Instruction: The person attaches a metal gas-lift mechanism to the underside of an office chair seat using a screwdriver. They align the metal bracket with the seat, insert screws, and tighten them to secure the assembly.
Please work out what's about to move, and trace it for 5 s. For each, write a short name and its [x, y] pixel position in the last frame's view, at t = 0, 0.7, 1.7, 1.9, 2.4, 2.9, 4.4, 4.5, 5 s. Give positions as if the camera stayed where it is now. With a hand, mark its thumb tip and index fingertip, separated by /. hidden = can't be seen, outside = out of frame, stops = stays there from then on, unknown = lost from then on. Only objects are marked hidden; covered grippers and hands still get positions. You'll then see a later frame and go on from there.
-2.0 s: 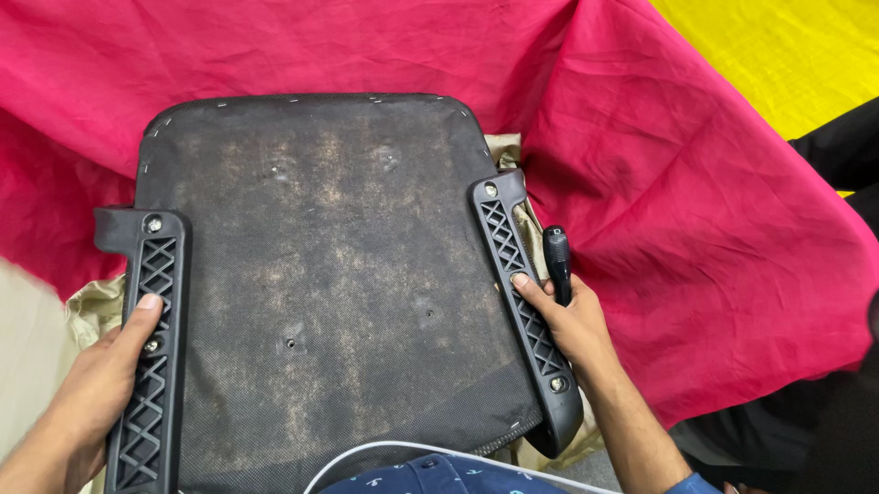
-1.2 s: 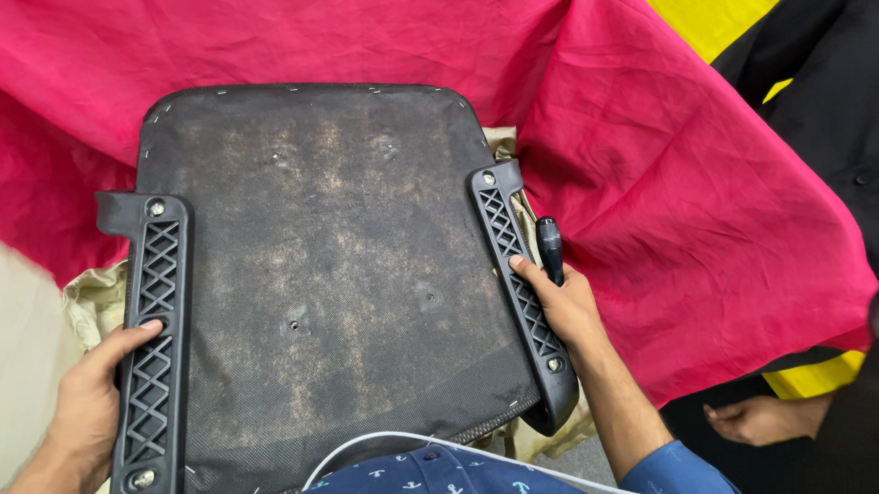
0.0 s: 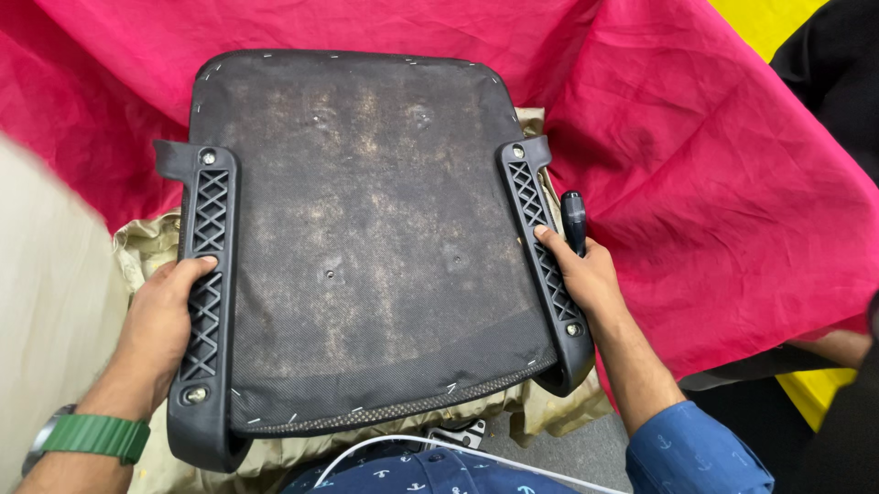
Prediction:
black office chair seat with armrests: [375, 236] [349, 229] [388, 230] [373, 235] [383, 236] [384, 237] [379, 233] stops
left hand: [203, 263]/[219, 269] [192, 256]/[200, 262] [211, 254]/[187, 235] [182, 266]/[200, 272] [202, 264]/[220, 269] [255, 269]/[169, 225] [220, 204]/[249, 246] [217, 214]/[245, 250] [208, 254]/[230, 276]
right hand: [542, 230]/[546, 251] [535, 230]/[551, 261] [548, 234]/[572, 263] [536, 232]/[556, 258] [545, 237]/[551, 254] [543, 240]/[565, 258] [545, 239]/[553, 256] stops

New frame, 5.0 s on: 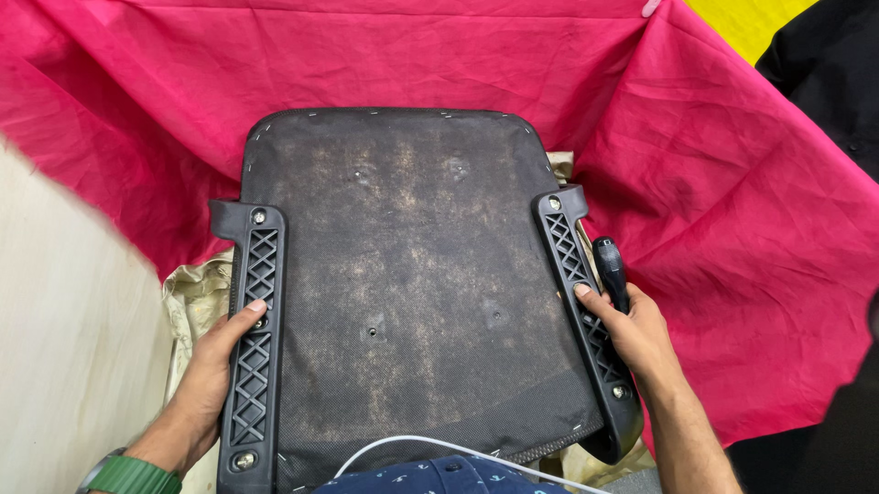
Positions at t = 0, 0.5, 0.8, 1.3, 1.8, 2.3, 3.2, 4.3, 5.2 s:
black office chair seat with armrests: [413, 284] [411, 282] [412, 282] [414, 282] [414, 280] [411, 283] [419, 286] [431, 292] [428, 298]
black-handled screwdriver: [615, 284] [609, 280] [610, 279] [611, 282] [610, 282] [619, 280] [356, 164] [245, 125] [210, 143]
left hand: [256, 305]/[274, 324] [247, 324]/[260, 330] [250, 323]/[267, 326] [260, 313]/[226, 310] [303, 246]/[234, 251] [259, 210]/[277, 242] [250, 204]/[271, 243] [242, 210]/[286, 238] [249, 212]/[290, 238]
right hand: [578, 286]/[597, 304] [579, 287]/[582, 296] [581, 286]/[581, 298] [584, 277]/[592, 295] [580, 282]/[594, 294] [593, 272]/[609, 306] [331, 190]/[350, 164] [239, 146]/[263, 13] [204, 132]/[145, 48]

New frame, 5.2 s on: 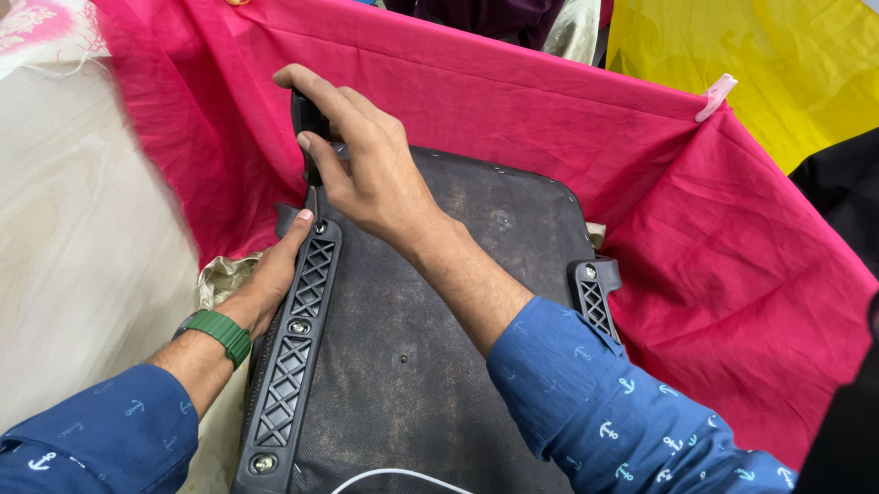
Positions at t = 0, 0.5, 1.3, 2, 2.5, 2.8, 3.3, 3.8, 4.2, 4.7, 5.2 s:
black office chair seat with armrests: [442, 329] [443, 329] [444, 313] [439, 304] stops
black-handled screwdriver: [309, 148] [306, 136] [398, 140] [681, 232] [680, 220] [680, 212] [667, 204] [656, 201] stops
left hand: [306, 215]/[332, 246] [305, 214]/[332, 251] [309, 224]/[301, 262] [458, 296]/[450, 257] [605, 303]/[593, 251] [605, 275]/[601, 248] [602, 260]/[602, 247] [602, 258]/[596, 247] [602, 257]/[595, 248] [602, 257]/[594, 247] [604, 255]/[602, 245]
right hand: [304, 138]/[286, 67] [293, 141]/[279, 71] [409, 130]/[434, 68] [704, 215]/[754, 186] [699, 204]/[739, 171] [695, 197]/[733, 161] [677, 198]/[706, 153] [673, 196]/[688, 150] [661, 193]/[675, 149] [656, 190]/[678, 146] [653, 193]/[679, 147]

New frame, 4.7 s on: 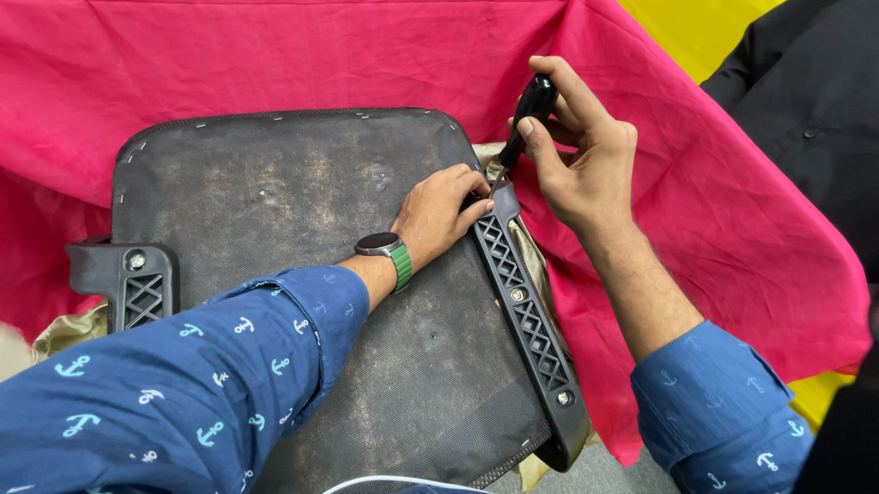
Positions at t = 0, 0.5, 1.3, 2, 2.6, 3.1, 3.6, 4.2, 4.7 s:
right hand: [526, 120]/[538, 57] [521, 126]/[536, 58] [525, 130]/[543, 61] [515, 124]/[538, 56] [512, 128]/[534, 53] [524, 139]/[576, 56] [516, 140]/[565, 58] [508, 142]/[559, 61] [503, 144]/[546, 58]

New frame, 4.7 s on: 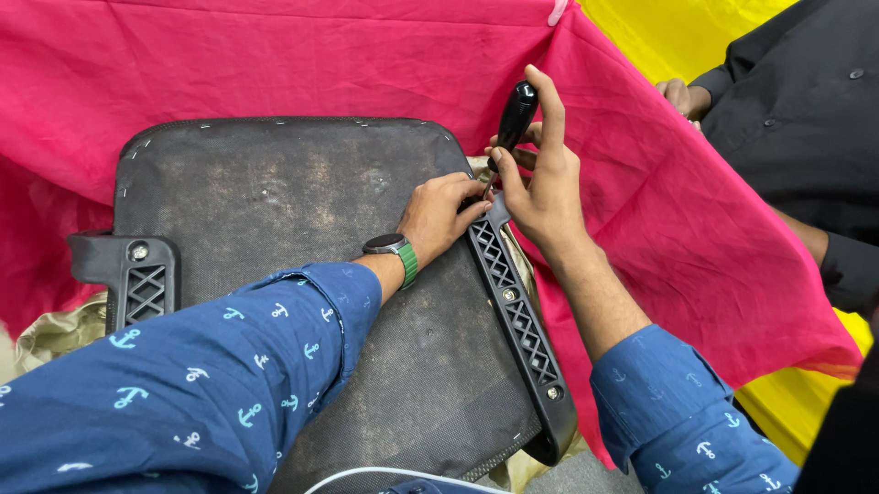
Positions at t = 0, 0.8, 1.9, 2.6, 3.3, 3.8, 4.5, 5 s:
right hand: [502, 150]/[544, 72] [494, 184]/[496, 174] [491, 188]/[489, 181] [499, 165]/[501, 141] [497, 169]/[497, 150] stops

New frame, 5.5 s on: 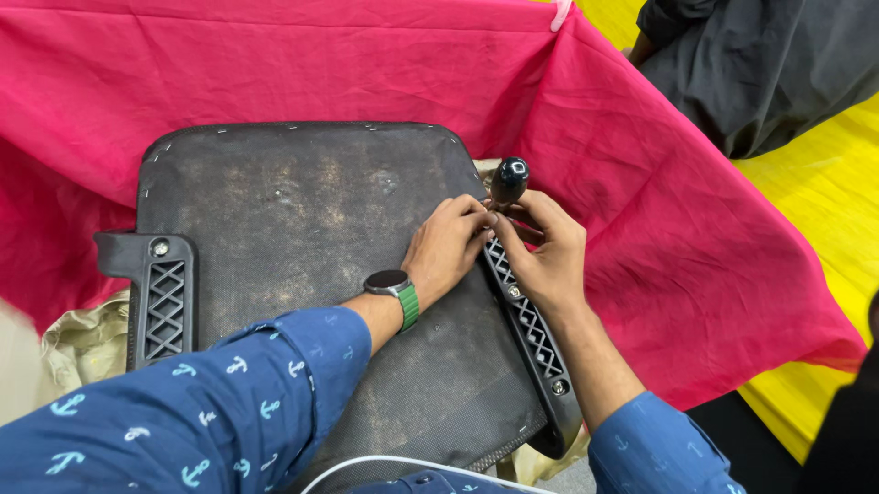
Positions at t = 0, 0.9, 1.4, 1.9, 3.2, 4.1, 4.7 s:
black-handled screwdriver: [505, 191] [618, 285] [641, 328] [649, 348] [651, 370] [658, 380] [657, 376]
left hand: [490, 232]/[491, 221] [570, 368]/[566, 353] [570, 392]/[571, 376] [577, 398]/[577, 379] [578, 399]/[583, 379] [590, 375]/[546, 354] [576, 344]/[533, 318]
right hand: [494, 218]/[500, 193] [597, 308]/[611, 285] [622, 346]/[630, 323] [632, 365]/[633, 341] [628, 391]/[630, 364] [632, 400]/[634, 379] [628, 394]/[620, 364]

